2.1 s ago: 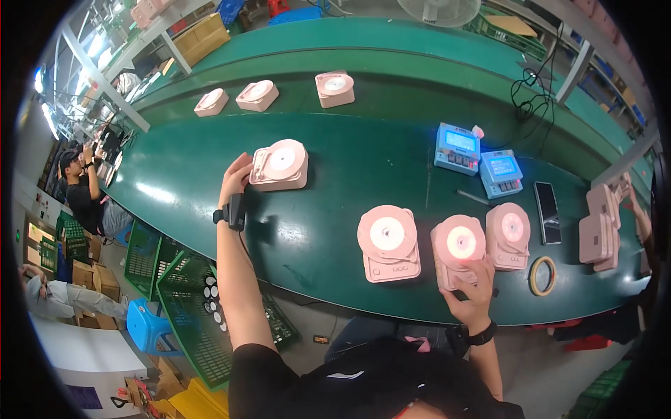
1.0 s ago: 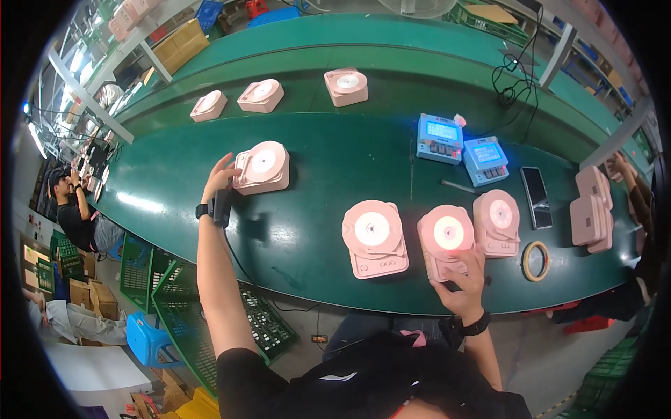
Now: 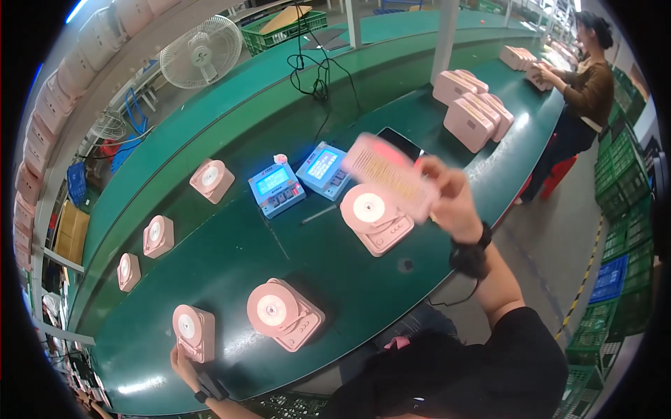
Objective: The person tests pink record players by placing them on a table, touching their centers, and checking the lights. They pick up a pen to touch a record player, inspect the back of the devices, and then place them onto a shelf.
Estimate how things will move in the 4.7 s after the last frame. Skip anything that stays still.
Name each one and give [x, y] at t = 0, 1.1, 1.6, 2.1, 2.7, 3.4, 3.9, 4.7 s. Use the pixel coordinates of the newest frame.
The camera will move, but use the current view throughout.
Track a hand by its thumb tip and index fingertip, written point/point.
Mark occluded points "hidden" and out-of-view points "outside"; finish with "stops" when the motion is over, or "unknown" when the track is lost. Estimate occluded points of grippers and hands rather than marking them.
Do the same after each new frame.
pink record player: [194, 332] [201, 348] [204, 338] [190, 342] [169, 368] stops
pink record player: [390, 178] [373, 82] [419, 60] stops
pink record player: [212, 180] [212, 180] [269, 152] [256, 154] [264, 269] [252, 276] [244, 262] [244, 262]
pink record player: [158, 236] [158, 236] [158, 236] [158, 236] [158, 236] [216, 217] [216, 251] [201, 263]
left hand: [176, 345]/[179, 342] [184, 362]/[186, 358] [191, 352]/[191, 349] [215, 360]/[171, 356] [201, 228]/[176, 200] [205, 235]/[177, 215] [224, 286]/[194, 281] [216, 291]/[192, 287]
right hand: [428, 211]/[433, 195] [369, 57]/[378, 47] [251, 164]/[244, 139] [254, 176]/[216, 158] [267, 276]/[230, 278] [266, 276]/[229, 280] [314, 255]/[276, 228] [398, 229]/[394, 197]

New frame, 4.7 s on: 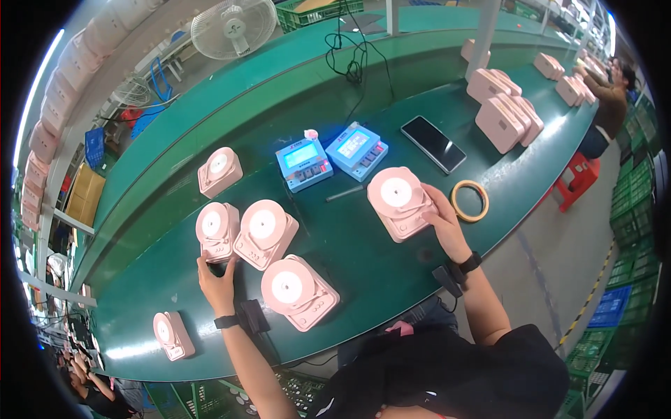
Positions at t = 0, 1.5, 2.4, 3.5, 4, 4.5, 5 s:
pink record player: [402, 203] [381, 232] [390, 234] [387, 237] [386, 236] hidden hidden
pink record player: [219, 172] [219, 172] [282, 126] [206, 284] stops
left hand: [230, 260]/[206, 254] [222, 257]/[187, 251] [267, 146]/[261, 111] [232, 301]/[197, 305] stops
right hand: [422, 218]/[422, 185] [378, 259]/[383, 209] [384, 253]/[388, 209] [380, 255]/[387, 213] [381, 254]/[386, 214] unknown

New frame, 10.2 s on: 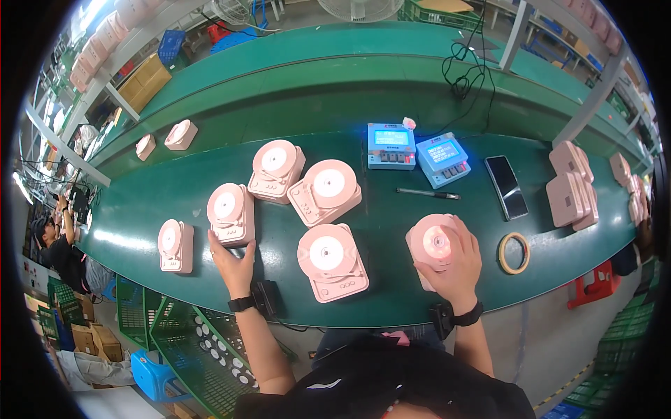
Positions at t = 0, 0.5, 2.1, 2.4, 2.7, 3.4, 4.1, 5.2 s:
pink record player: hidden hidden [433, 248] [438, 250] [436, 249] [414, 287] [156, 266] [98, 199]

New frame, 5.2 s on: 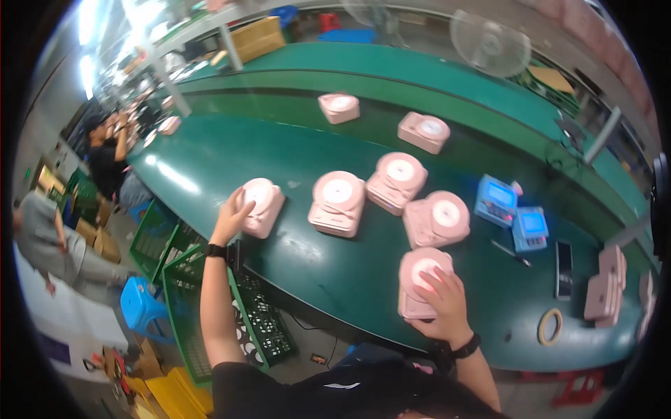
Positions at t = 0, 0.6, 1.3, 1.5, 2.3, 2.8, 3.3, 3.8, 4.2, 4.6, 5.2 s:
pink record player: [260, 206] [356, 284] [472, 311] [472, 311] [501, 300] [519, 303] stops
pink record player: [425, 283] [486, 309] [533, 299] [550, 295] stops
pink record player: [436, 220] [436, 220] [451, 239] [460, 245] [460, 245] [461, 245] [455, 247] [459, 244] [459, 243] [458, 247] [471, 272]
pink record player: [424, 132] [424, 132] [424, 132] [424, 132] [471, 136] [381, 258] [398, 283] stops
pink record player: [339, 107] [339, 107] [339, 107] [339, 107] [339, 107] [339, 107] [339, 107] [446, 132] [371, 161] [306, 258] [325, 255]
left hand: [250, 205]/[239, 190] [352, 305]/[331, 265] [432, 254]/[420, 224] [446, 201]/[433, 190] [459, 144]/[482, 113] [374, 284]/[368, 234] [405, 129]/[406, 103] [425, 132]/[445, 117] [373, 184]/[370, 128] [319, 276]/[276, 250] [355, 284]/[296, 263]
right hand: [411, 317]/[418, 289] [469, 342]/[480, 318] [509, 325]/[529, 297] [457, 326]/[475, 287] [492, 328]/[493, 298] [462, 280]/[478, 245] [445, 278]/[467, 243] [444, 279]/[462, 243] [438, 278]/[443, 257] [436, 283]/[437, 271] [455, 309]/[460, 300]

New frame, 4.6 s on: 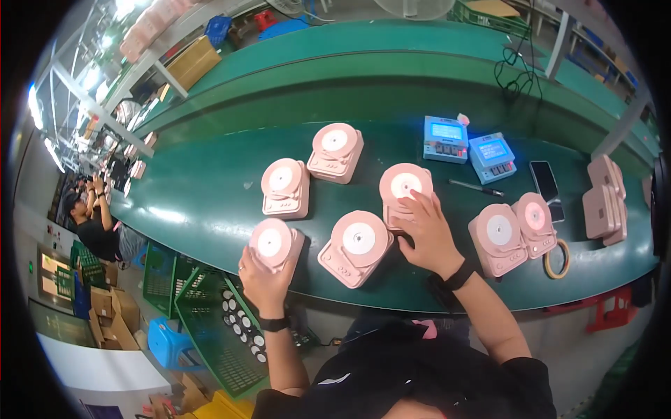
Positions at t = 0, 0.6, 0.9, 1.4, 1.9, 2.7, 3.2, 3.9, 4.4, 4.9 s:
pink record player: [498, 239] [498, 239] [498, 239] [498, 239] [498, 239] [498, 239] [498, 239] [498, 239] [503, 236] [282, 196]
pink record player: [407, 196] [426, 218] [427, 218] [426, 217] [428, 218] [427, 217] [431, 217] [427, 211] [572, 159] [577, 165]
pink record player: [275, 247] [288, 239] [288, 239] [286, 239] [288, 237] [289, 236] [289, 236] [296, 242] stops
left hand: [290, 260]/[246, 247] [323, 259]/[265, 254] [326, 260]/[264, 252] [324, 260]/[265, 235] [313, 259]/[266, 225] [314, 260]/[266, 226] [323, 261]/[269, 230] [361, 270]/[326, 237] [493, 268]/[495, 208] [290, 220]/[266, 177]
right hand: [401, 238]/[397, 226] [429, 260]/[430, 250] [429, 262]/[428, 250] [428, 261]/[426, 248] [418, 261]/[417, 252] [419, 263]/[417, 255] [424, 263]/[423, 255] [419, 248]/[441, 203] [590, 173]/[575, 156] [591, 166]/[582, 158]

